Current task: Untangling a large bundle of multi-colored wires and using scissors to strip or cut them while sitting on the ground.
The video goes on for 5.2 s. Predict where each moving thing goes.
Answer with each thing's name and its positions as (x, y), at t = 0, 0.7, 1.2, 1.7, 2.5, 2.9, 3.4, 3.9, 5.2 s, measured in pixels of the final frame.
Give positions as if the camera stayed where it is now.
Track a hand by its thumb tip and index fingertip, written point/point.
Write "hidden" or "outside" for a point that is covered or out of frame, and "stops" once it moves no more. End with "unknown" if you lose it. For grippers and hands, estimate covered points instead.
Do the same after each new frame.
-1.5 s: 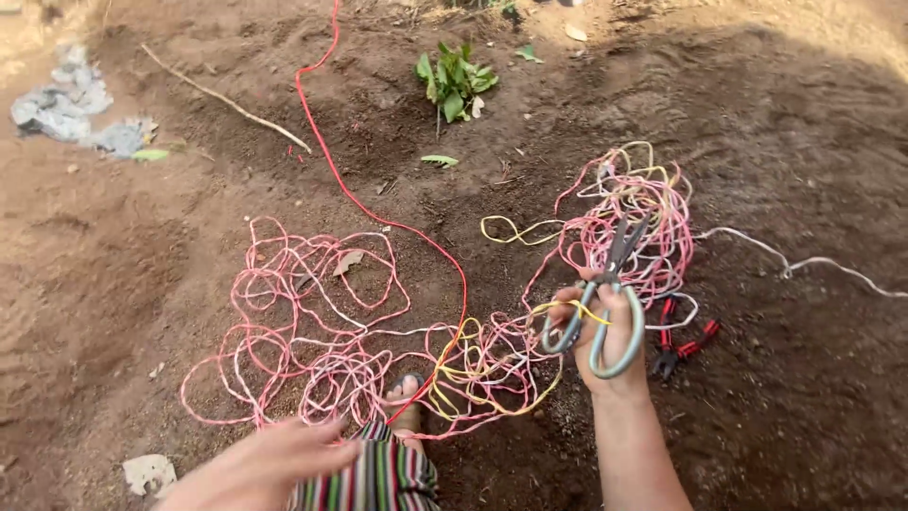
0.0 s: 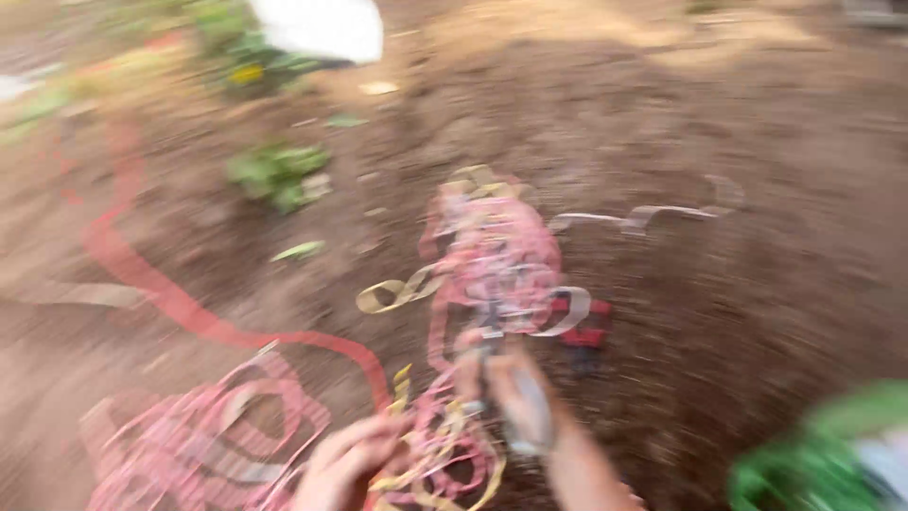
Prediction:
scissors with gray-green handles: (499, 372) (395, 496) (396, 498) (388, 507) outside (382, 510) outside outside (377, 504)
tangled yellow and pink wire with dark spliced end: (400, 405) (296, 429) (301, 425) (306, 422) (309, 420) (311, 420) (312, 420) (316, 419) (308, 410)
left hand: (379, 444)/(407, 417) (292, 473)/(310, 431) (289, 446)/(307, 425) (296, 444)/(315, 426) (304, 447)/(319, 415) (307, 448)/(318, 416) (309, 450)/(318, 417) (317, 451)/(328, 422) (309, 449)/(312, 420)
right hand: (481, 366)/(454, 350) (455, 461)/outside (450, 466)/outside (442, 481)/outside (441, 502)/outside (443, 484)/outside (441, 481)/outside outside (446, 475)/outside

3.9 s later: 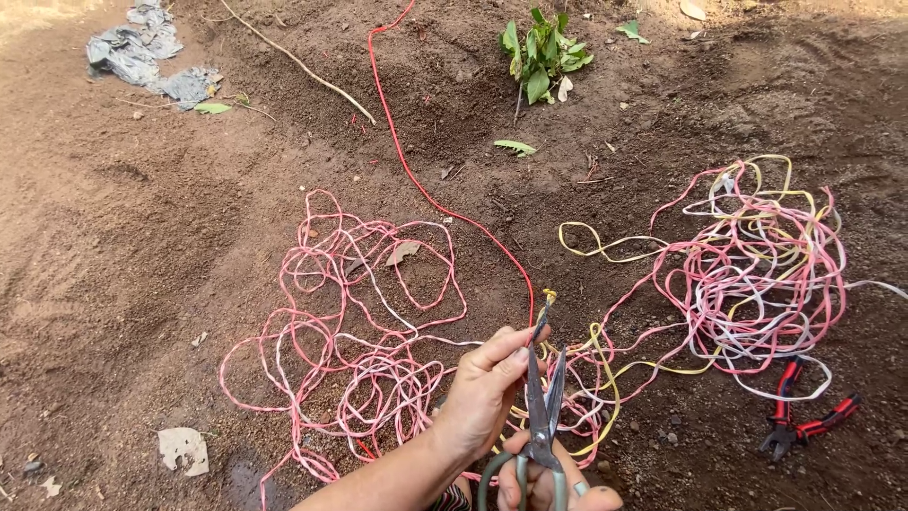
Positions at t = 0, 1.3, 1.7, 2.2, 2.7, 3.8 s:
left hand: (529, 355)/(547, 335) (516, 347)/(527, 322) (517, 347)/(528, 322) (518, 345)/(530, 321) (532, 357)/(547, 337) (533, 369)/(550, 346)
right hand: (598, 495)/(507, 445) (639, 457)/(517, 445) (638, 451)/(516, 445) (636, 450)/(515, 444) (631, 480)/(514, 448) (633, 490)/(526, 471)

